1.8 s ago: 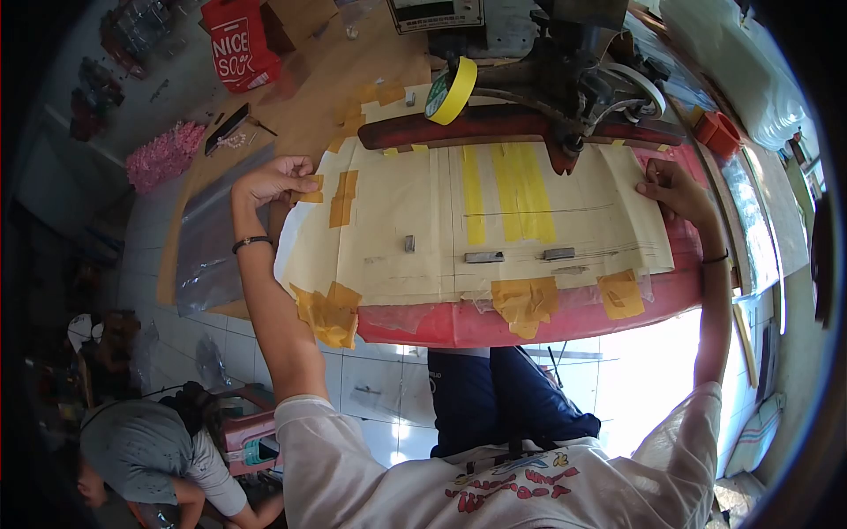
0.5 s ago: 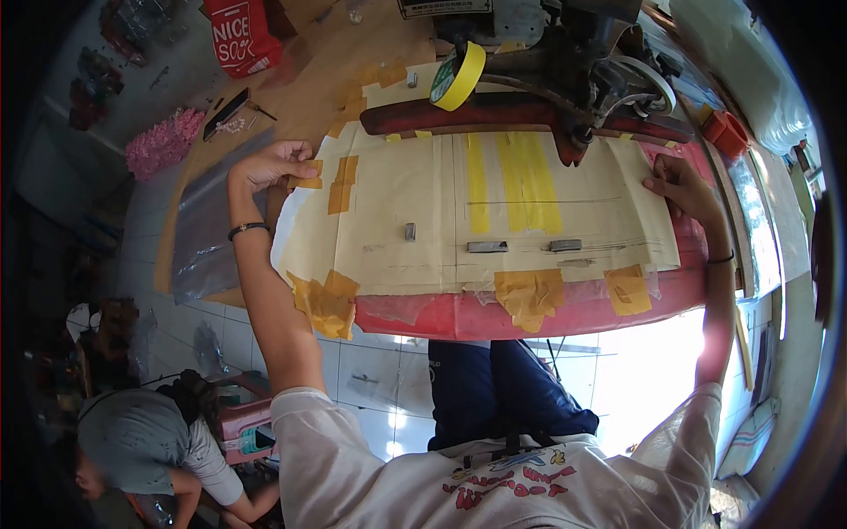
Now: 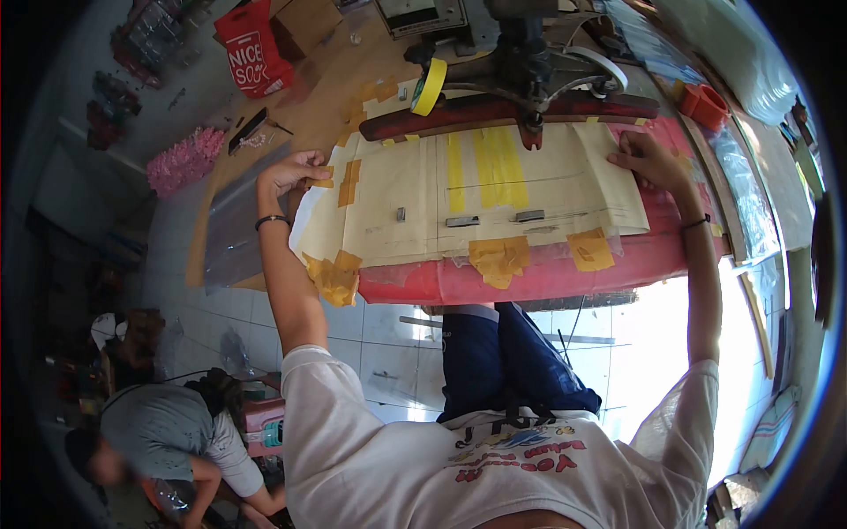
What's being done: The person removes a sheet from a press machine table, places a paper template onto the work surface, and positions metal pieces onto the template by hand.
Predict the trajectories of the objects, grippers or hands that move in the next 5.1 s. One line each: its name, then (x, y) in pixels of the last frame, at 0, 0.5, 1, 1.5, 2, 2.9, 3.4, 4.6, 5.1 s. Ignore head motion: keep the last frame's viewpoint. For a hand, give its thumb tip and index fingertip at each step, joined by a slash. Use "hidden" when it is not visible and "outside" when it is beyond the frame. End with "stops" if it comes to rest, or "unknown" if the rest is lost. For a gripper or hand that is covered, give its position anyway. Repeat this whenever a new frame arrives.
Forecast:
left hand: (332, 173)/(316, 165) (376, 199)/(369, 176) (410, 226)/(406, 209) (406, 224)/(402, 211) (394, 216)/(392, 205) (402, 228)/(394, 208) (398, 228)/(392, 207) (399, 219)/(395, 205) (398, 219)/(394, 204)
right hand: (610, 157)/(633, 158) (613, 156)/(638, 164) (614, 153)/(633, 157) (490, 227)/(489, 207) (460, 230)/(459, 216) (449, 232)/(450, 224) (457, 218)/(456, 211) (530, 212)/(526, 202) (528, 217)/(530, 207)

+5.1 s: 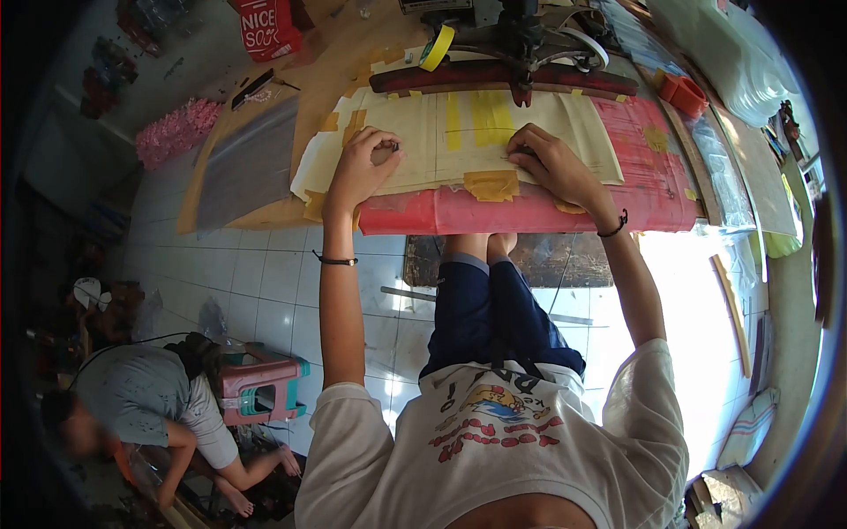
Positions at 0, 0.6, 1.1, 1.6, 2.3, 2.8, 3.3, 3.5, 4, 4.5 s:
short gray metal block: (397, 147) (390, 142) (321, 144) (326, 131) hidden hidden hidden hidden hidden hidden
medium dark gray metal bar: (520, 153) (534, 151) (547, 149) (471, 151) (413, 108) stops
left hand: (401, 153)/(397, 142) (392, 150)/(393, 137) (325, 149)/(319, 139) (468, 192)/(464, 135) (411, 123)/(414, 99) (414, 121)/(418, 100) stops
right hand: (517, 155)/(518, 148) (547, 124)/(549, 120) (543, 149)/(542, 141) (470, 149)/(473, 141) (559, 156)/(556, 154) (574, 168)/(578, 170) (591, 179)/(598, 178) (593, 175)/(600, 172) (615, 217)/(620, 208) (620, 225)/(624, 223)

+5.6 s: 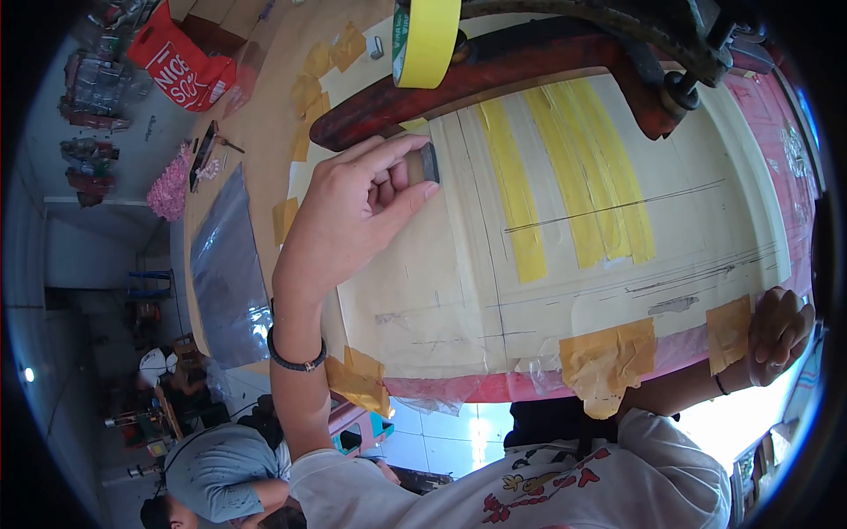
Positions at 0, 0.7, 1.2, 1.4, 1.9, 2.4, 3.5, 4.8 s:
long gray metal bar: hidden hidden hidden hidden hidden hidden (514, 275) (449, 280)
left hand: (426, 191)/(421, 146) (422, 190)/(420, 149) (426, 193)/(422, 148) (425, 193)/(423, 148) (428, 193)/(423, 151) (428, 192)/(421, 149) (496, 310)/(522, 245) (453, 324)/(436, 252)
right hand: (774, 379)/(773, 352) (772, 381)/(774, 349) (770, 377)/(774, 349) (776, 374)/(775, 348) (779, 370)/(779, 340) (795, 369)/(787, 330) (522, 178)/(469, 191) (505, 255)/(499, 243)

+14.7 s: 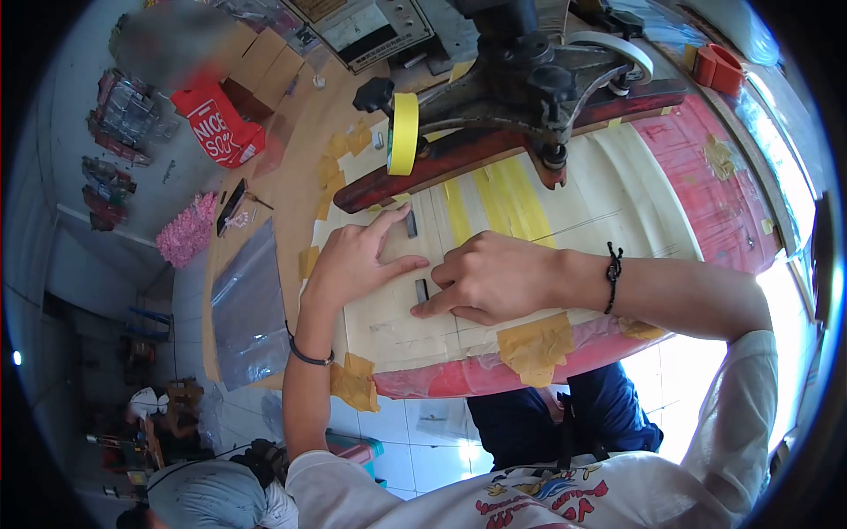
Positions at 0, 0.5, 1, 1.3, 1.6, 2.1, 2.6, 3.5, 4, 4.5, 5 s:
short gray metal block: hidden hidden hidden (306, 326) (306, 326) (309, 297) hidden hidden hidden hidden hidden
left hand: (424, 263)/(405, 208) (424, 253)/(416, 206) (397, 286)/(385, 247) (451, 349)/(420, 286) (449, 351)/(416, 288) (315, 299)/(306, 287) (283, 239)/(289, 233) (344, 153)/(341, 148) (339, 158)/(336, 151) (324, 150)/(325, 144) (363, 159)/(360, 147)
right hand: (458, 308)/(428, 310) (459, 331)/(427, 318) (615, 292)/(595, 261) (674, 279)/(665, 249) (671, 264)/(661, 239) (680, 260)/(675, 231) (709, 243)/(704, 231) (710, 230)/(706, 220) stops

